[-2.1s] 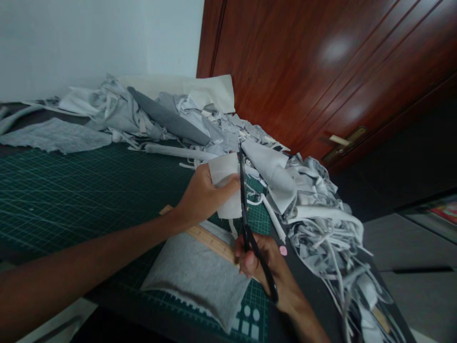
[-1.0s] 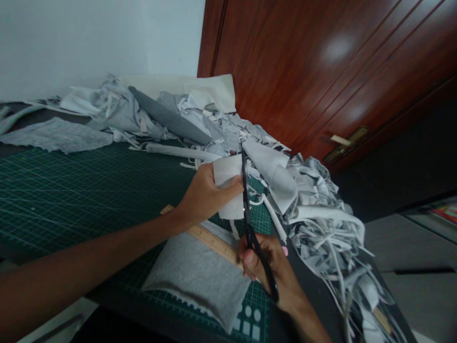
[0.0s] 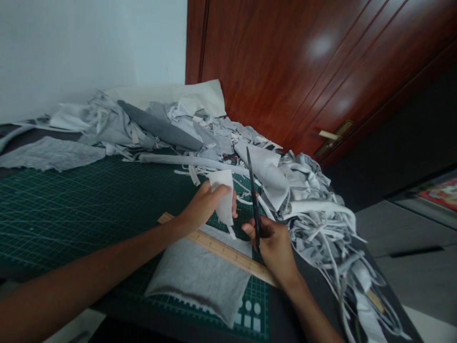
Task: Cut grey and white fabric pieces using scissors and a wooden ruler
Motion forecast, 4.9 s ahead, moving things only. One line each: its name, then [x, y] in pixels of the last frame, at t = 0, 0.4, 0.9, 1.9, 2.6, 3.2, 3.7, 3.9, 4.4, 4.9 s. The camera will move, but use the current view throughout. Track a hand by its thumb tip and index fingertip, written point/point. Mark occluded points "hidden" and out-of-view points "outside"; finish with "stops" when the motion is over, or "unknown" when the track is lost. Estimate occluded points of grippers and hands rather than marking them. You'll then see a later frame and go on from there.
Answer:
black tailor's scissors: [255, 202] [253, 194] [248, 195] [253, 192] [249, 196] [245, 198] [244, 198] [245, 197] [254, 193] [250, 194]
left hand: [234, 189]/[231, 193] [228, 188]/[231, 182] [224, 179]/[237, 187] [237, 188]/[231, 185] [239, 180]/[231, 183] [243, 186]/[237, 185] [243, 186]/[235, 186] [242, 186]/[235, 185] [240, 182]/[230, 183] [238, 186]/[231, 184]
right hand: [240, 225]/[249, 236] [251, 216]/[255, 228] [251, 218]/[253, 223] [250, 218]/[256, 217] [247, 222]/[253, 221] [245, 222]/[252, 225] [244, 222]/[251, 226] [245, 220]/[252, 227] [249, 218]/[257, 222] [248, 219]/[254, 220]

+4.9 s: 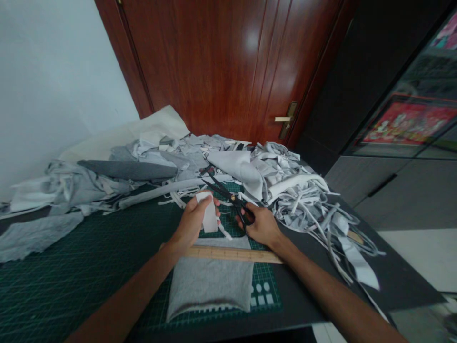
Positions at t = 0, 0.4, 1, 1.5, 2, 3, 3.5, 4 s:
small white fabric piece: [208, 212] [206, 210] [201, 206] [201, 208] [204, 217] [199, 207] stops
left hand: [216, 197]/[211, 197] [214, 196]/[213, 207] [213, 201]/[214, 205] [215, 203]/[215, 204] [219, 202]/[213, 207] [213, 202]/[211, 206] stops
right hand: [238, 219]/[244, 218] [243, 223]/[244, 216] [249, 223]/[250, 218] [253, 221]/[252, 216] [254, 220]/[251, 216] [251, 221]/[251, 217] stops

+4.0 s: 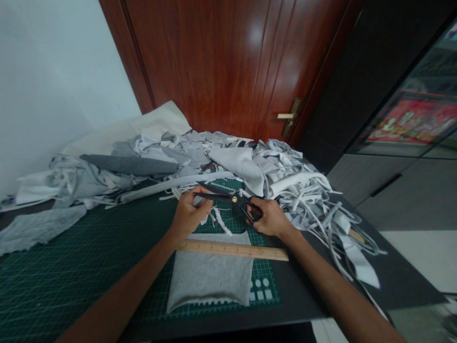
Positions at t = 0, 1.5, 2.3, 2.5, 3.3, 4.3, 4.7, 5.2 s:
left hand: [214, 199]/[211, 199] [216, 200]/[213, 200] [216, 202]/[211, 207] [217, 201]/[210, 208] [216, 202]/[209, 214] [217, 202]/[211, 215] [217, 203]/[211, 215] [219, 204]/[212, 210]
right hand: [250, 219]/[251, 215] [252, 215]/[254, 211] [252, 212]/[254, 210] [252, 212]/[255, 211] [252, 210]/[255, 211] [252, 210]/[255, 211] [252, 209]/[255, 211] [253, 213]/[254, 212]

